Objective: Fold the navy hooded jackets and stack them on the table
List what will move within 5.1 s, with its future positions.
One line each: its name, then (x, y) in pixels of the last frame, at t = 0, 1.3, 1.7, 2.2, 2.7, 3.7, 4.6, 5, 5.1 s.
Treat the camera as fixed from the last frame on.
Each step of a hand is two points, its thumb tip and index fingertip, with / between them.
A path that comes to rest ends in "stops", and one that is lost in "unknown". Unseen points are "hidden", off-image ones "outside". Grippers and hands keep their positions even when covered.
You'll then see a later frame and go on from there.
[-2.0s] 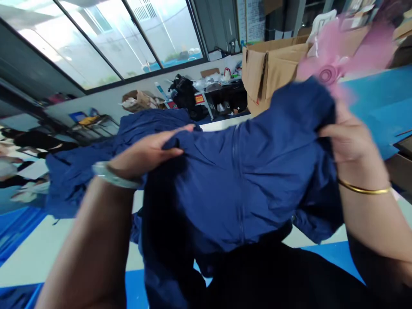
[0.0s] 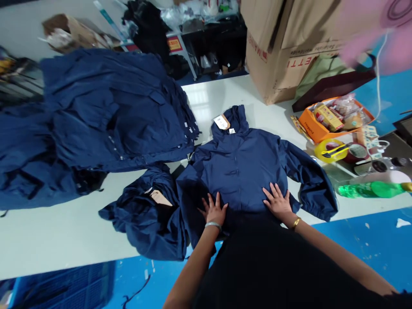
navy hooded jacket: (241, 176) (241, 182) (239, 180) (239, 173) (241, 171) (237, 164) stops
left hand: (226, 204)/(218, 194) (201, 190)/(206, 187) (199, 166)/(200, 157) unknown
right hand: (266, 199)/(264, 189) (262, 185)/(261, 185) (261, 197)/(268, 188) (280, 185)/(280, 186) (279, 172)/(279, 174) (260, 166)/(260, 158) (323, 205)/(332, 203) (343, 200)/(342, 201) (340, 192)/(340, 192)

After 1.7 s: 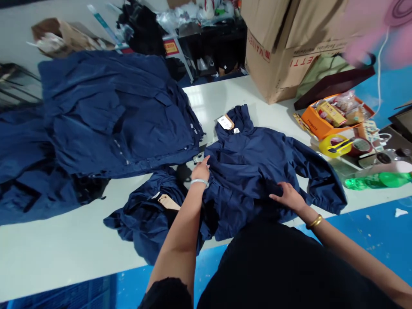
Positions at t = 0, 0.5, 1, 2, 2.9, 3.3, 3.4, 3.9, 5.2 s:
navy hooded jacket: (248, 179) (248, 171) (249, 169) (245, 163) (244, 164) (243, 164) (245, 163) (249, 164) (243, 169)
right hand: (272, 194)/(277, 185) (290, 181)/(290, 182) (287, 169)/(287, 171) (268, 164)/(267, 156) (332, 198)/(340, 196) (352, 192)/(350, 193) (351, 183)/(350, 184) (249, 190)/(243, 180) (259, 158)/(258, 149)

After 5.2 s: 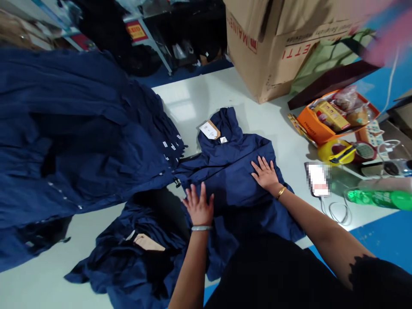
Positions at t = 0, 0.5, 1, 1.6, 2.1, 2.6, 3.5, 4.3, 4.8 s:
navy hooded jacket: (235, 189) (233, 184) (235, 186) (235, 186) (236, 190) (236, 189) (234, 187) (243, 194) (240, 190)
left hand: (209, 195)/(199, 185) (212, 182)/(206, 172) (217, 158)/(213, 149) (217, 160)/(219, 152) (216, 164)/(222, 158) (217, 167)/(224, 160) (209, 143)/(204, 149) (210, 156)/(207, 158) (205, 140)/(204, 140)
right hand: (252, 172)/(252, 162) (240, 154)/(238, 153) (228, 147)/(226, 147) (229, 144)/(227, 141) (230, 147)/(225, 149) (232, 148)/(225, 148) (230, 133)/(237, 134) (242, 134)/(242, 134) (245, 126)/(243, 128)

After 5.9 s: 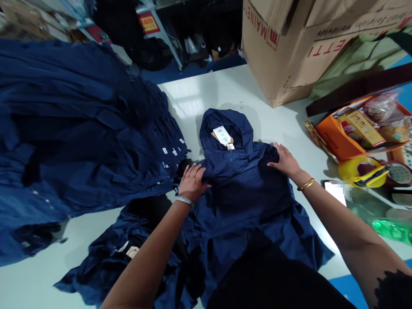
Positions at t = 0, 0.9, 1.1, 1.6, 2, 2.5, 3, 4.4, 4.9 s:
navy hooded jacket: (248, 202) (246, 205) (249, 213) (259, 255) (215, 289) hidden outside (70, 142) (78, 132)
left hand: (209, 188)/(206, 167) (206, 196)/(204, 193) (202, 203)/(201, 198) (161, 246)/(165, 231) outside unknown
right hand: (268, 164)/(275, 143) (274, 177)/(276, 173) (283, 184)/(285, 176) (323, 211)/(324, 186) outside/(374, 221) unknown

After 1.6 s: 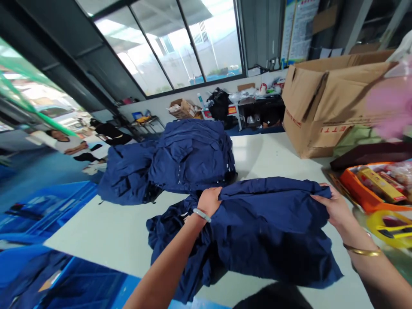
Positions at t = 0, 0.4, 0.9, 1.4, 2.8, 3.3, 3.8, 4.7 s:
navy hooded jacket: (270, 223) (250, 198) (192, 168) (166, 152) (193, 152) (196, 149) (180, 148) (180, 148)
navy hooded jacket: (177, 236) (177, 236) (177, 236) (177, 236) (177, 236) (177, 236) (177, 236) (194, 240)
left hand: (221, 199)/(223, 194) (187, 187)/(192, 182) (123, 146)/(124, 139) (119, 131)/(122, 125) (181, 127)/(179, 122) (186, 130)/(183, 126) unknown
right hand: (310, 195)/(317, 189) (297, 179)/(305, 170) (214, 144)/(227, 132) (179, 122)/(188, 115) (195, 127)/(202, 121) (198, 130)/(204, 125) (200, 160)/(202, 155) (200, 196)/(203, 193)

